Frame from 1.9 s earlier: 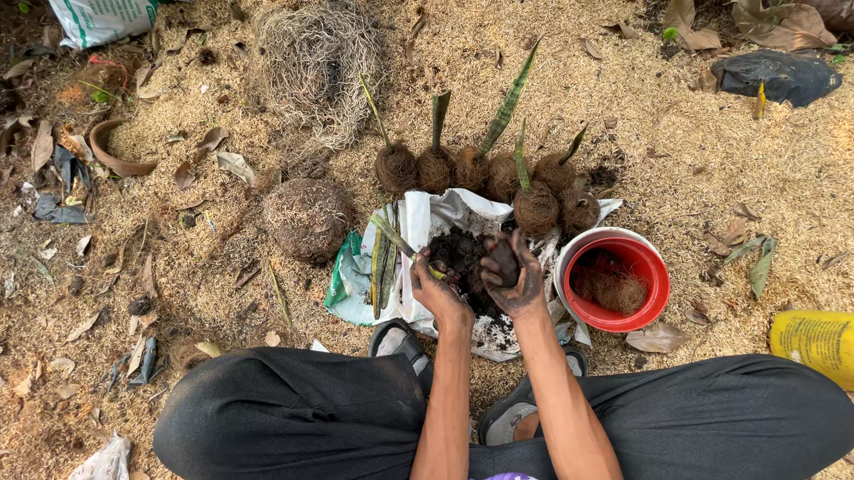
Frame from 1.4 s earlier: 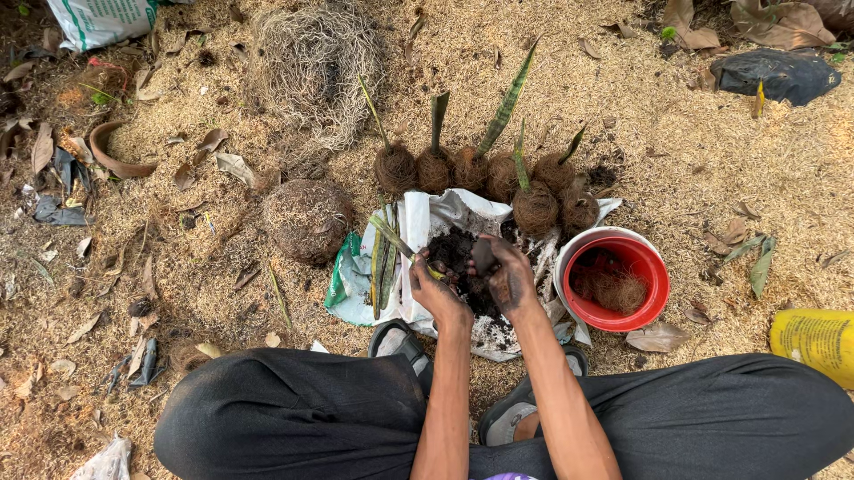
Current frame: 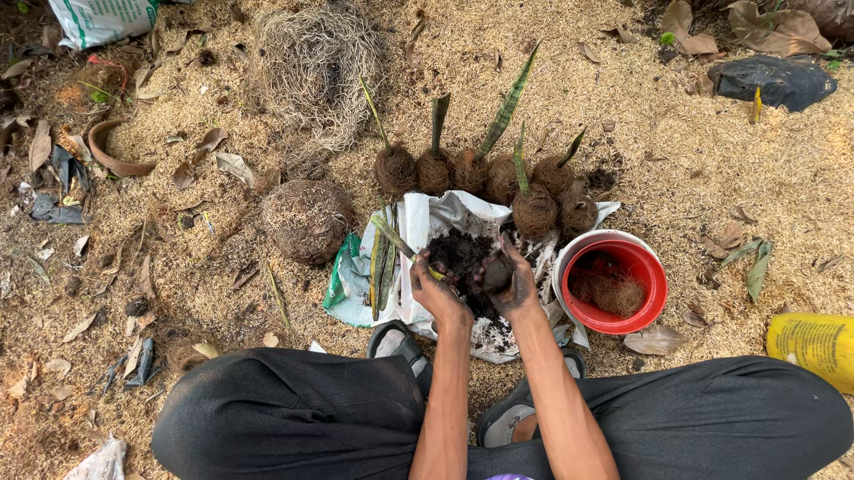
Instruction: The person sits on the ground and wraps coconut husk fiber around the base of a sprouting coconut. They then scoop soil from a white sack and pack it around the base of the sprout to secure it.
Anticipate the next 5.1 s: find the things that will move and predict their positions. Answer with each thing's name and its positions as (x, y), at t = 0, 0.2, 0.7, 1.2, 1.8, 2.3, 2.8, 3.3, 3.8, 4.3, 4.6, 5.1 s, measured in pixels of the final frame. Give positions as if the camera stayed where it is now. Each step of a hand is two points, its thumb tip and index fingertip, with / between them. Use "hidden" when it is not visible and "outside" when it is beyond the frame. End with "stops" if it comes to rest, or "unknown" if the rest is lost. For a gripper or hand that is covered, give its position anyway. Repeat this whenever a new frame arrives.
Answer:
right hand: (507, 234)/(496, 251) (501, 242)/(496, 252) (515, 243)/(508, 267) (504, 235)/(485, 240) (506, 238)/(496, 255) (510, 239)/(494, 252) (521, 235)/(498, 250) (499, 234)/(485, 252) (515, 233)/(481, 261) (489, 246)/(483, 240) (520, 234)/(489, 252) (497, 245)/(491, 253)

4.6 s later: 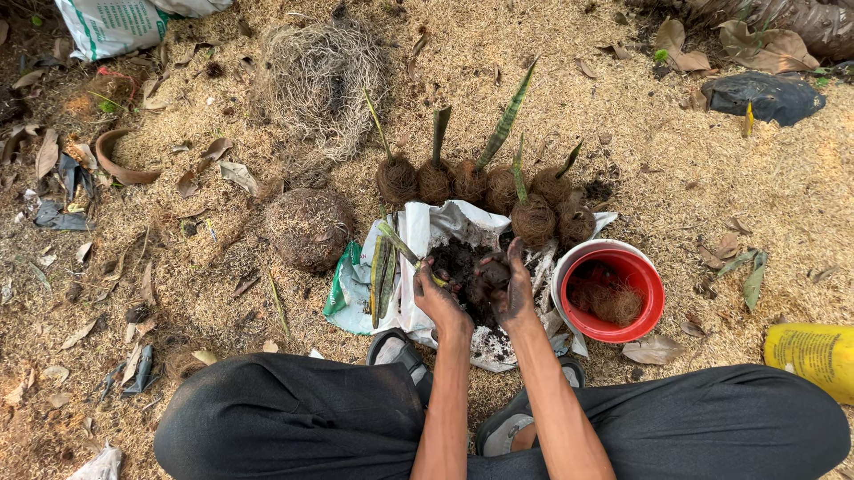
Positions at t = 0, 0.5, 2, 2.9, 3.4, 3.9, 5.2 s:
green snake plant leaf cutting: (408, 255) (409, 254) (409, 254) (415, 251) (424, 246) (438, 233) (455, 227)
left hand: (423, 265)/(433, 260) (423, 265)/(434, 262) (424, 267)/(434, 262) (428, 264)/(440, 261) (437, 259)/(449, 256) (459, 255)/(465, 243) (478, 257)/(466, 248)
right hand: (519, 243)/(490, 261) (497, 255)/(492, 262) (495, 252)/(483, 250) (501, 253)/(500, 271) (504, 249)/(489, 262) (509, 248)/(498, 250) (495, 277)/(493, 257)

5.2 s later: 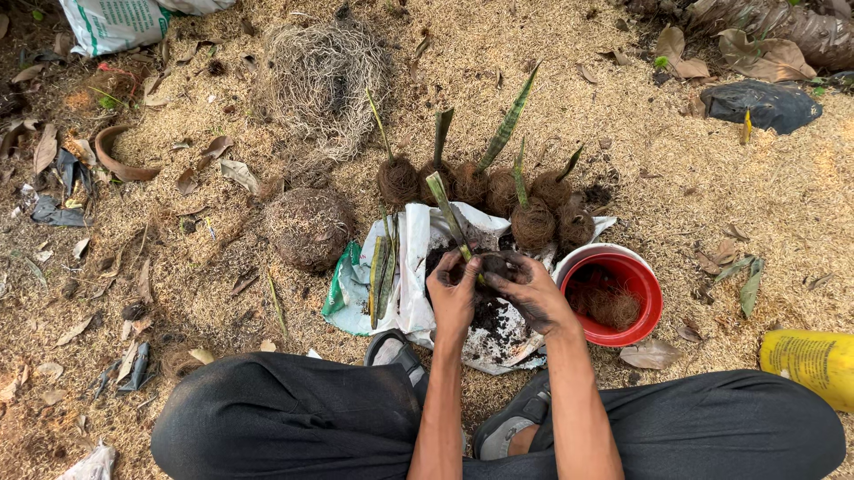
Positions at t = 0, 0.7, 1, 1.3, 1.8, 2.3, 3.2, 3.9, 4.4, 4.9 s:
green snake plant leaf cutting: (455, 229) (454, 232) (444, 237) (448, 233) (451, 230) (461, 233) (440, 231) (411, 246) (422, 243) (405, 261)
dark packed soil ball: (495, 269) (497, 273) (498, 274) (493, 270) (491, 274) (479, 287) (473, 282) (464, 285) (473, 282) (466, 280)
left hand: (478, 259)/(465, 251) (482, 267)/(479, 256) (469, 261)/(473, 249) (474, 261)/(472, 248) (479, 261)/(460, 252) (455, 256)/(467, 254) (451, 260)/(472, 261) (440, 254)/(463, 257) (461, 255)/(473, 253) (433, 262)/(460, 266)
right hand: (494, 280)/(492, 260) (494, 277)/(491, 260) (502, 270)/(497, 255) (501, 272)/(500, 257) (491, 277)/(488, 263) (474, 277)/(466, 273) (468, 294)/(468, 275) (466, 300)/(465, 278) (469, 296)/(471, 277) (466, 297)/(473, 272)

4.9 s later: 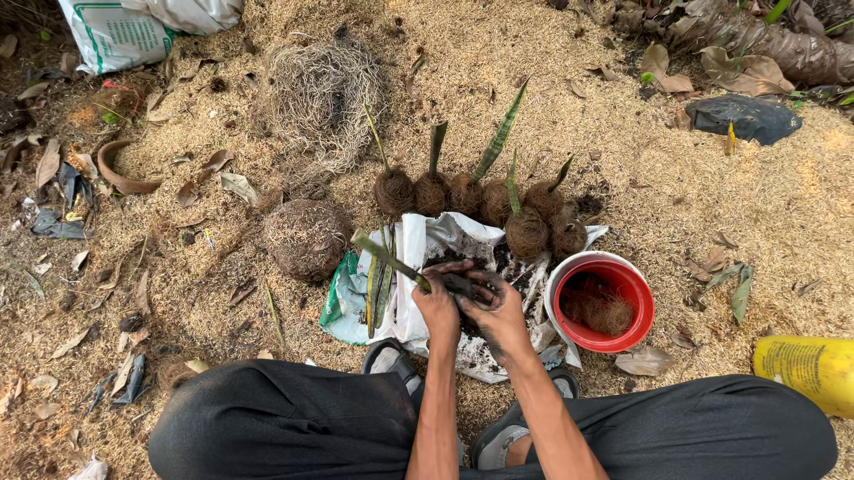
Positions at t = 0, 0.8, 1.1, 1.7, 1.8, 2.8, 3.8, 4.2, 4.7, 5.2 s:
green snake plant leaf cutting: (400, 268) (411, 262) (416, 264) (385, 287) (381, 292) (462, 273) (469, 273) (466, 257) (452, 280) (448, 283)
dark packed soil ball: (460, 287) (470, 285) (471, 287) (455, 291) (453, 295) (514, 298) (521, 301) (513, 298) (515, 308) (507, 312)
left hand: (428, 269)/(455, 273) (446, 263)/(472, 269) (449, 265)/(472, 270) (412, 270)/(447, 276) (407, 271)/(442, 276) (495, 273)/(516, 295) (506, 278)/(519, 292) (493, 276)/(517, 278) (509, 282)/(522, 275) (497, 285)/(510, 273)
right hand: (461, 303)/(467, 279) (466, 295)/(471, 274) (471, 302)/(474, 278) (450, 299)/(457, 280) (445, 301)/(451, 284) (542, 269)/(544, 254) (565, 266)/(558, 258) (562, 264)/(531, 261) (584, 282)/(545, 265) (552, 267)/(517, 263)

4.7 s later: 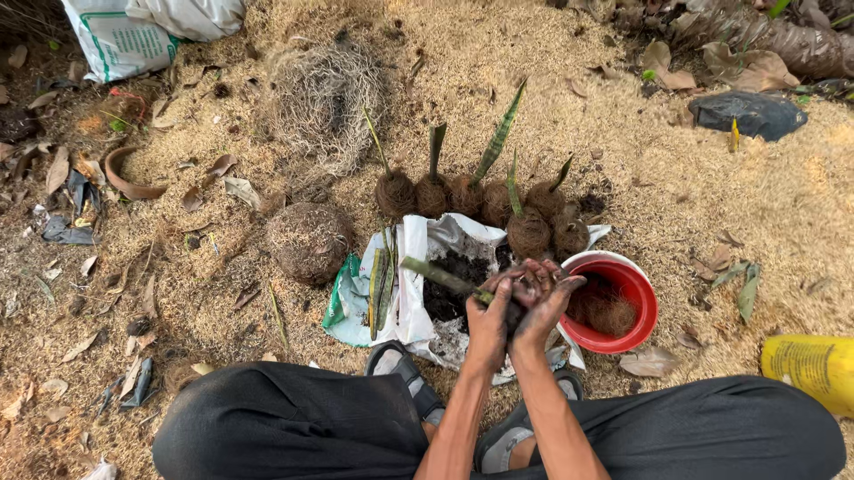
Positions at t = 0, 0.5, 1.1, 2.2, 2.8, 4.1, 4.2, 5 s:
green snake plant leaf cutting: (451, 281) (448, 284) (443, 267) (403, 281) (373, 282) (366, 289) stops
dark packed soil ball: (515, 308) (507, 313) (493, 299) (457, 304) (433, 298) (425, 303) stops
left hand: (508, 282)/(521, 275) (495, 286)/(509, 274) (480, 279)/(505, 272) (417, 281)/(443, 280) (406, 278)/(421, 279) (401, 283)/(410, 284) (400, 284)/(408, 285) (403, 283)/(417, 286)
right hand: (584, 281)/(545, 264) (552, 266)/(517, 263) (489, 274)/(525, 254) (457, 307)/(461, 286) (505, 283)/(514, 274) (475, 294)/(481, 294) (472, 290)/(478, 290) (457, 301)/(468, 298)

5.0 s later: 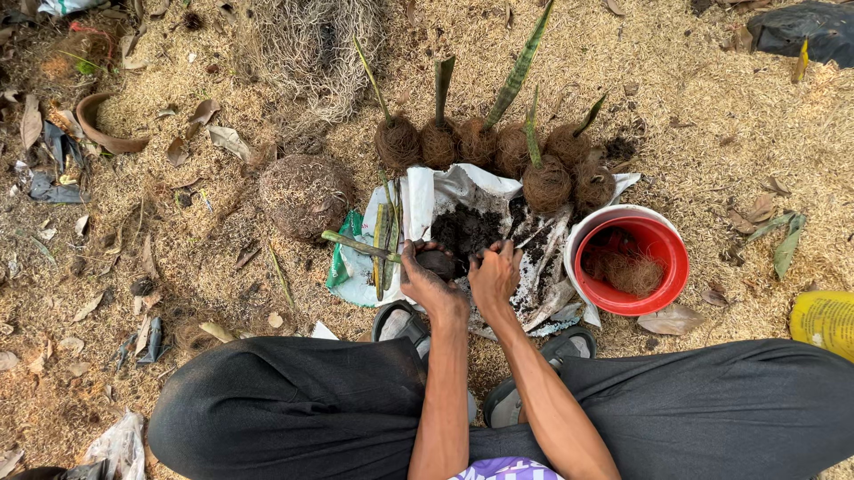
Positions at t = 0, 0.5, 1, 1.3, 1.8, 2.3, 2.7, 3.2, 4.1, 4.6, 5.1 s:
green snake plant leaf cutting: (371, 251) (364, 254) (390, 231) (391, 230) (356, 251) (362, 254) (371, 249) (370, 248) (375, 247) (399, 229) (412, 214)
dark packed soil ball: (435, 264) (429, 264) (455, 264) (455, 263) (419, 258) (423, 261) (432, 259) (430, 257) (434, 257) (451, 258) (464, 268)
left hand: (408, 244)/(423, 247) (401, 248)/(410, 246) (403, 267)/(426, 246) (432, 241)/(431, 246) (382, 256)/(399, 237) (390, 254)/(407, 246) (401, 249)/(415, 243) (401, 247)/(413, 242) (406, 244)/(416, 240) (430, 236)/(442, 236) (438, 227)/(458, 247)
right hand: (467, 259)/(479, 255) (495, 233)/(501, 230) (392, 291)/(400, 270) (399, 292)/(392, 257) (486, 255)/(497, 233) (474, 265)/(491, 251) (474, 261)/(491, 251) (492, 245)/(499, 233) (501, 233)/(501, 222) (511, 214)/(493, 229) (547, 212)/(520, 239)

